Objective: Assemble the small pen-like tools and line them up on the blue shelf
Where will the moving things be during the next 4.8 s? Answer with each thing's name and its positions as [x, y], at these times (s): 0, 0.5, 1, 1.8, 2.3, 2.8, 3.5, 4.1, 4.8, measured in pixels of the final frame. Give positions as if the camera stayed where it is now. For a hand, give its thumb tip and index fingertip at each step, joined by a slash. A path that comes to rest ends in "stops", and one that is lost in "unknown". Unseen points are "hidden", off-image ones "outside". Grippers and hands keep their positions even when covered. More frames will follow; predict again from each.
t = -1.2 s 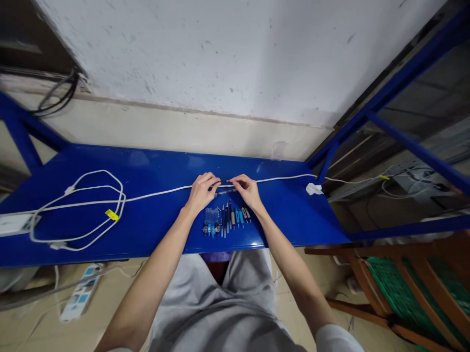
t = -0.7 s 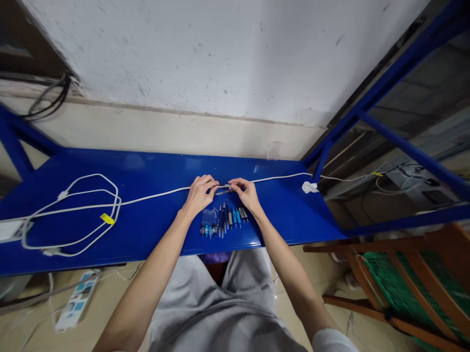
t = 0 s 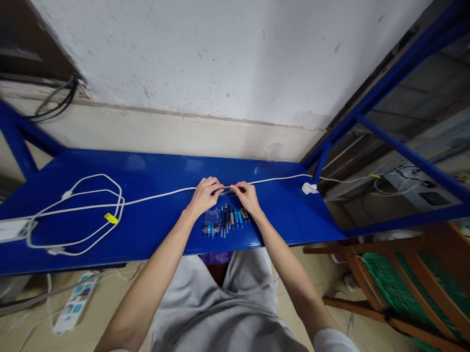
pen with black grip: [248, 214] [250, 210] [245, 200] [239, 179] [233, 183] [231, 183] [229, 185] [228, 184] [232, 184]
right hand: [230, 185]/[232, 193] [248, 207]/[248, 203] [244, 199]/[248, 203] [240, 178]/[237, 177] [239, 181]/[236, 180] [237, 181]/[235, 181] [230, 186]/[228, 185] [229, 183]/[227, 182] [235, 178]/[237, 190]

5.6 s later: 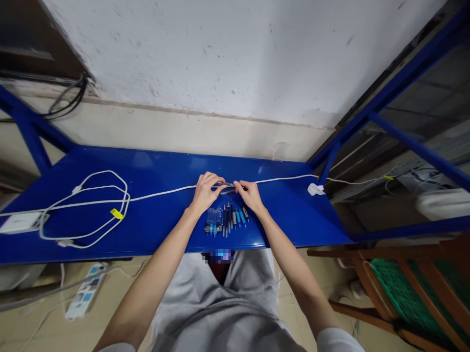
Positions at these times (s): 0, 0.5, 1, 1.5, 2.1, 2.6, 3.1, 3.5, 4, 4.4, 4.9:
left hand: [228, 185]/[226, 183] [228, 185]/[227, 183] [228, 185]/[226, 183] [224, 183]/[224, 185] [226, 187]/[226, 188] [224, 194]/[221, 196] [219, 192]/[220, 193] [225, 194]/[222, 196] [220, 193]/[222, 193] [218, 191]/[221, 191] [220, 188]/[220, 191]
right hand: [234, 182]/[238, 195] [236, 180]/[239, 193] [239, 179]/[241, 190] [236, 180]/[240, 189] [236, 184]/[234, 188] [235, 190]/[234, 191] stops

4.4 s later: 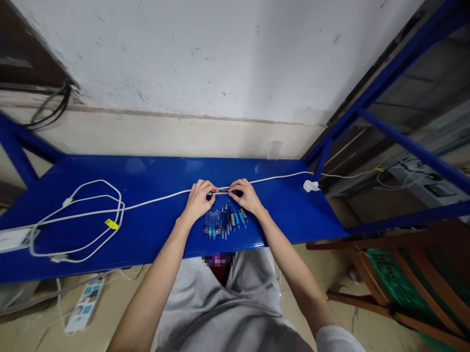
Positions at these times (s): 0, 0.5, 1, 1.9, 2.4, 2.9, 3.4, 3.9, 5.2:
clear pen with gray grip: [232, 218] [232, 218] [232, 218] [228, 209] [220, 199] [224, 198] [225, 196] [232, 192] [212, 181]
left hand: [214, 194]/[218, 194] [216, 191]/[217, 193] [205, 209]/[205, 213] [206, 215]/[202, 220] [205, 212]/[201, 221] [202, 211]/[201, 214] [197, 202]/[196, 196] [215, 185]/[221, 184] [214, 172]/[215, 172]
right hand: [229, 194]/[228, 194] [230, 194]/[230, 192] [233, 202]/[234, 204] [230, 199]/[231, 203] [231, 197]/[232, 202] [242, 179]/[242, 185] [243, 178]/[245, 182] [237, 177]/[241, 175] [223, 195]/[213, 187]

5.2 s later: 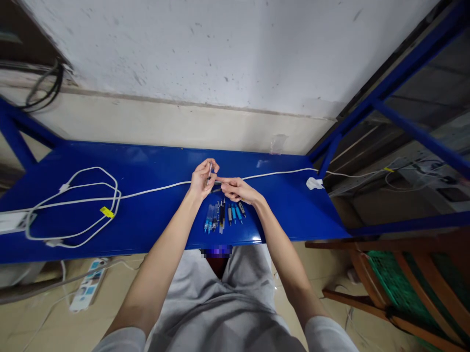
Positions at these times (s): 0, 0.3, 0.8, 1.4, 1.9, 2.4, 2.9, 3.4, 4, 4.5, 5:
clear pen with gray grip: [210, 173] [210, 175] [208, 177] [221, 182] [244, 183] [233, 182] [232, 181] [230, 182] [222, 182] [224, 182] hidden
left hand: [213, 164]/[214, 164] [212, 165]/[214, 165] [213, 164]/[215, 166] [214, 167]/[214, 166] [218, 186]/[222, 186] [220, 187]/[222, 183] [218, 185]/[220, 184] [218, 185]/[220, 183] [215, 184]/[219, 183] [215, 183]/[217, 184] [213, 182]/[215, 183]
right hand: [221, 188]/[212, 180] [221, 191]/[212, 182] [219, 193]/[212, 179] [236, 170]/[233, 168] [249, 167]/[254, 173] [244, 168]/[247, 172] [242, 169]/[244, 172] [240, 169]/[241, 172] [226, 179]/[229, 186] [231, 180]/[233, 180] [219, 207]/[216, 200]

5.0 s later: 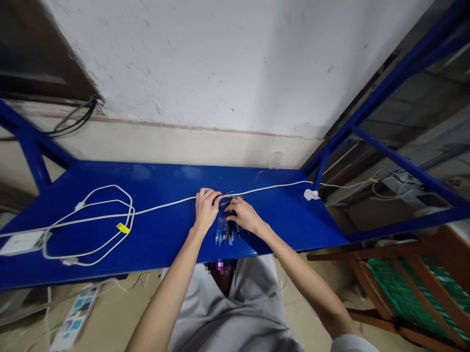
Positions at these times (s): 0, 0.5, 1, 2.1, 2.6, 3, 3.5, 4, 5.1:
slim clear pen: [225, 224] [225, 224] [227, 216] [221, 197] [226, 196] [228, 195] [227, 195] [231, 196] hidden
left hand: [221, 195]/[223, 196] [221, 195]/[222, 196] [217, 192]/[218, 195] [214, 184]/[216, 187] [222, 189]/[223, 190] [221, 191]/[223, 193] [222, 192]/[224, 194] [228, 194]/[230, 193] [231, 195]/[231, 196]
right hand: [226, 219]/[224, 213] [225, 218]/[225, 213] [228, 212]/[227, 212] [227, 200]/[228, 201] [230, 201]/[232, 200] [237, 194]/[237, 192] [235, 194]/[235, 193] [235, 193]/[239, 196] [249, 216]/[250, 219]

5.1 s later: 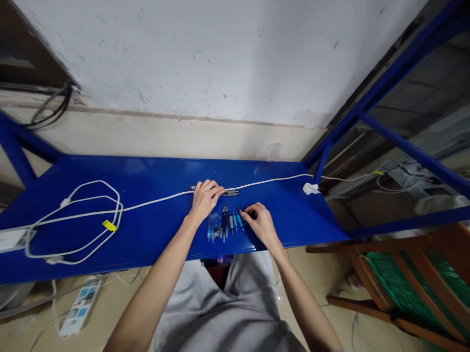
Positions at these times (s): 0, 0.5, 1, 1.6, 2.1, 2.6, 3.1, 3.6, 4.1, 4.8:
dark pen with silver-gray grip: [242, 213] [231, 193] [229, 192] [225, 190] stops
left hand: [224, 190]/[225, 191] [224, 189]/[224, 191] [225, 190]/[225, 191] [213, 191]/[226, 181] [219, 189]/[221, 179] [222, 191]/[221, 192] stops
right hand: [244, 211]/[245, 214] [237, 194]/[238, 194] [235, 192]/[234, 192] [229, 187]/[227, 188] [227, 182]/[224, 184] [225, 187]/[224, 189] [224, 191]/[224, 187] [228, 185]/[230, 193] stops

